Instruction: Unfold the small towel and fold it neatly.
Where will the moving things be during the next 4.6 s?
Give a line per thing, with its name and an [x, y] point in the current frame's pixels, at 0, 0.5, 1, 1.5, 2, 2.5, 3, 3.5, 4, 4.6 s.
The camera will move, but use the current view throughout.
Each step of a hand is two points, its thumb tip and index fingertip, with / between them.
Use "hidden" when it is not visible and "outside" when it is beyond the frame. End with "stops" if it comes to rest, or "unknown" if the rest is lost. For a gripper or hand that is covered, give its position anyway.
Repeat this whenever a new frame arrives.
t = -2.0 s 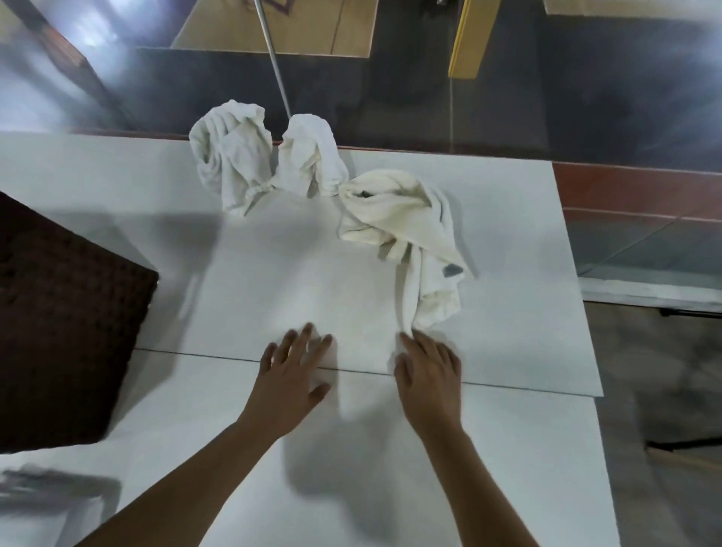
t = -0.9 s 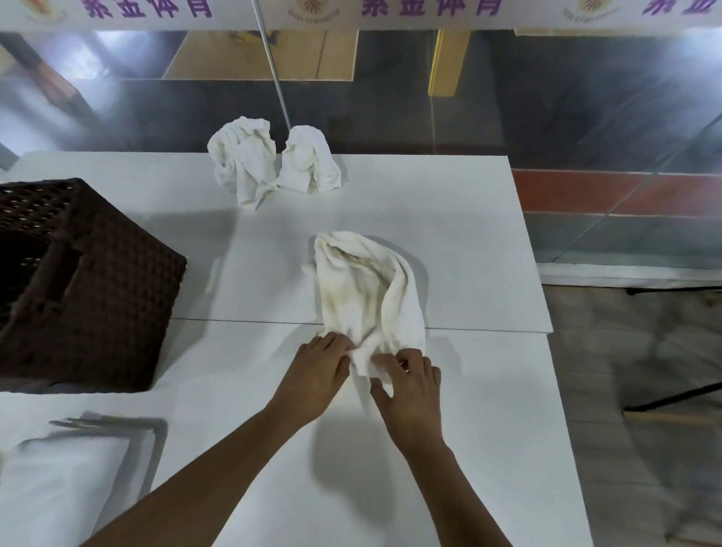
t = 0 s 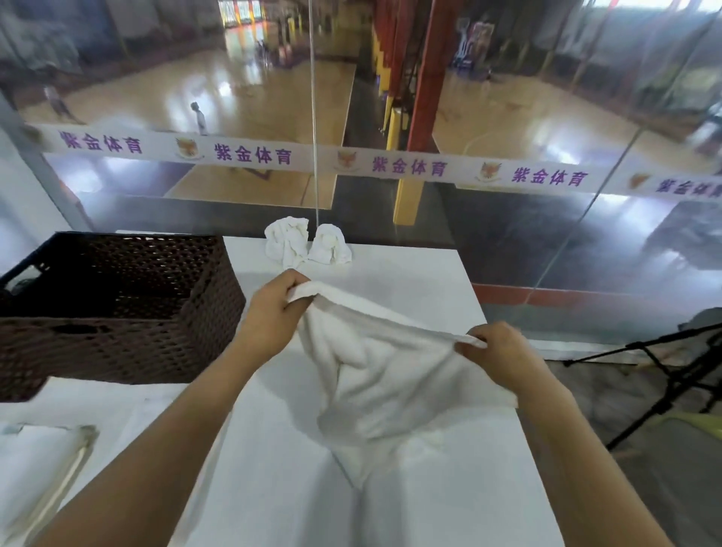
cream small towel: [389, 372] [398, 302] [431, 144] [411, 177] [373, 394] [371, 465] [380, 421] [375, 419] [370, 426] [368, 441]
left hand: [311, 294]/[310, 297] [288, 213]/[290, 228] [318, 40]/[318, 40] [305, 131]/[311, 131] [268, 384]/[278, 389] [272, 427]/[271, 435] [288, 352]/[288, 366] [297, 350]/[296, 351] [303, 477]/[307, 443] [262, 516]/[258, 505]
right hand: [457, 346]/[474, 360] [495, 226]/[491, 230] [556, 39]/[554, 40] [542, 156]/[540, 151] [483, 382]/[485, 401] [486, 430]/[486, 452] [465, 360]/[462, 368] [451, 359]/[449, 363] [444, 444]/[449, 425] [464, 535]/[467, 543]

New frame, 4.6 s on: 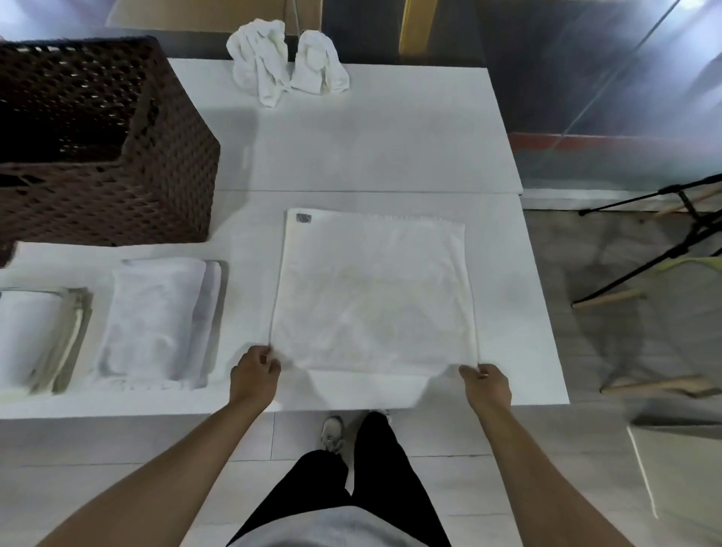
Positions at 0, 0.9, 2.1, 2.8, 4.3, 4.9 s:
cream small towel: [375, 293] [380, 307] [376, 287] [370, 293] [363, 328] [354, 312]
left hand: [273, 360]/[269, 351] [269, 338]/[273, 331] [368, 323]/[371, 304] [361, 310]/[359, 288] [340, 337]/[339, 325] [322, 307]/[307, 287]
right hand: [468, 369]/[470, 374] [498, 327]/[500, 323] [416, 286]/[411, 270] [399, 331]/[400, 315] [399, 331]/[403, 339] [380, 283]/[388, 293]

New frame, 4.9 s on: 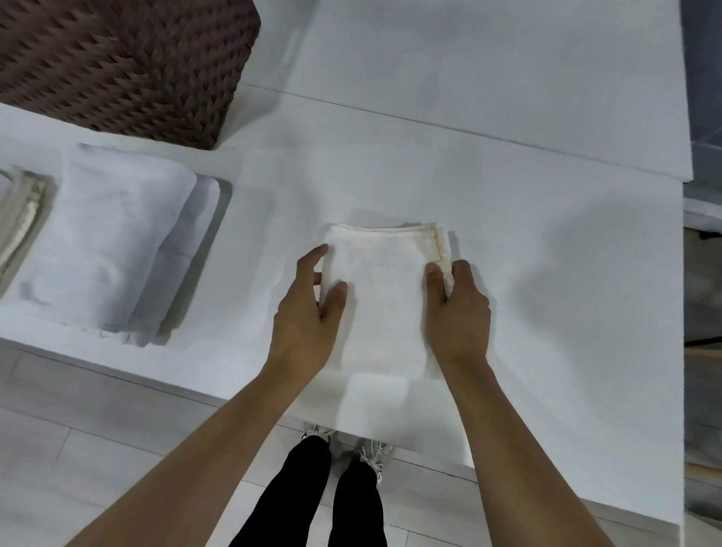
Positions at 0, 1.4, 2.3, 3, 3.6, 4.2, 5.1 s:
cream small towel: [386, 299] [325, 385] [54, 235] [88, 219] stops
left hand: [340, 281]/[325, 245] [240, 399]/[231, 356] outside outside/[41, 242] [36, 271]/[54, 230] [183, 178]/[220, 156] [365, 33]/[368, 12]
right hand: [436, 265]/[443, 284] [386, 368]/[397, 405] [69, 252]/[82, 259] [112, 266]/[115, 221] [144, 265]/[151, 205] [349, 196]/[358, 148] outside

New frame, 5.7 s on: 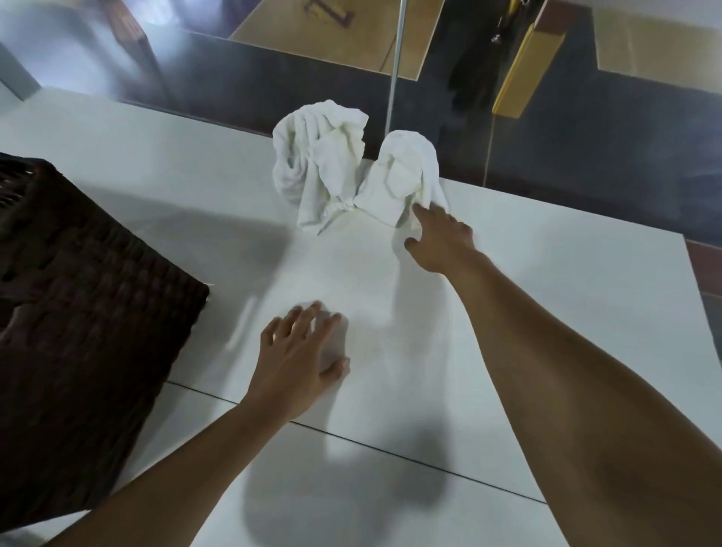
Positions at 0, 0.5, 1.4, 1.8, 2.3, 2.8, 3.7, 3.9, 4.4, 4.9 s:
white small towel: [403, 178] [410, 251] outside outside hidden hidden hidden hidden hidden hidden
left hand: [346, 360]/[336, 320] [337, 372]/[335, 329] outside outside unknown
right hand: [407, 239]/[417, 208] [414, 372]/[406, 349] outside unknown

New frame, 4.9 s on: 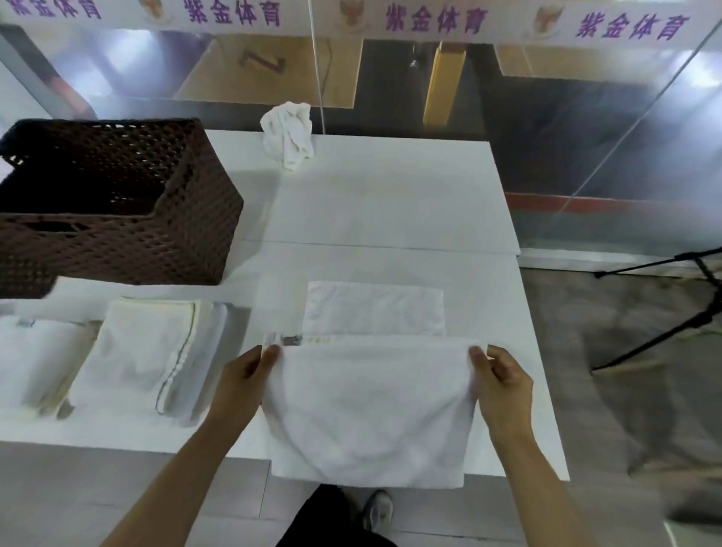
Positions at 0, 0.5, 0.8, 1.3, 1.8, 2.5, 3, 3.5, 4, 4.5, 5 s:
white small towel: [372, 389] [377, 361] [377, 360] [376, 362] [374, 373] [373, 371] [374, 342] [377, 341] [373, 342] [381, 351] [379, 337]
left hand: [276, 347]/[261, 381] [311, 281]/[306, 302] [318, 281]/[312, 290] [309, 373]/[301, 339] [292, 448]/[285, 447] [280, 421]/[287, 405] [301, 322]/[300, 314] [320, 328]/[310, 306] [374, 371]/[370, 354] [370, 392]/[367, 374] [358, 384]/[360, 371]
right hand: [474, 349]/[471, 358] [453, 289]/[452, 295] [446, 287]/[447, 289] [443, 360]/[447, 348] [446, 449]/[450, 462] [462, 414]/[463, 405] [460, 321]/[452, 316] [434, 320]/[443, 308] [413, 348]/[408, 337] [401, 380]/[401, 368] [394, 381]/[398, 371]

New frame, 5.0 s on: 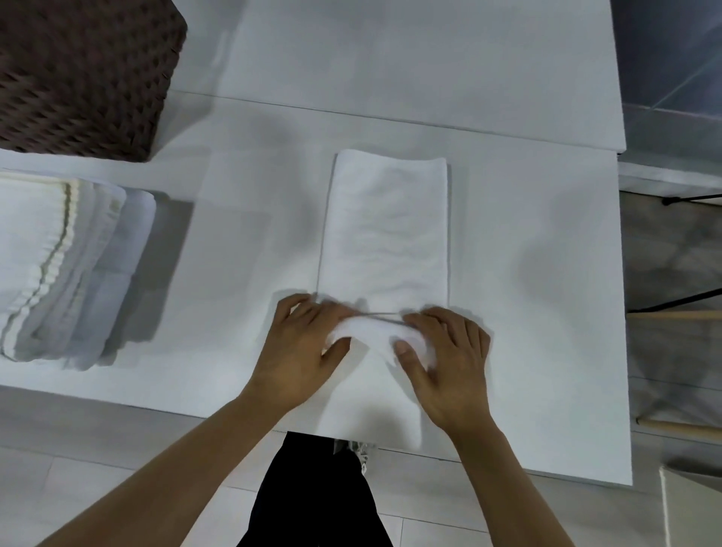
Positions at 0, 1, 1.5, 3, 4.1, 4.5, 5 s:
white small towel: [384, 265] [357, 301] [363, 305] outside outside outside outside
left hand: [344, 335]/[350, 314] [305, 304]/[300, 302] [307, 318]/[286, 309] outside outside outside outside
right hand: [400, 337]/[408, 318] [403, 286]/[410, 306] [413, 315]/[434, 311] outside outside outside outside

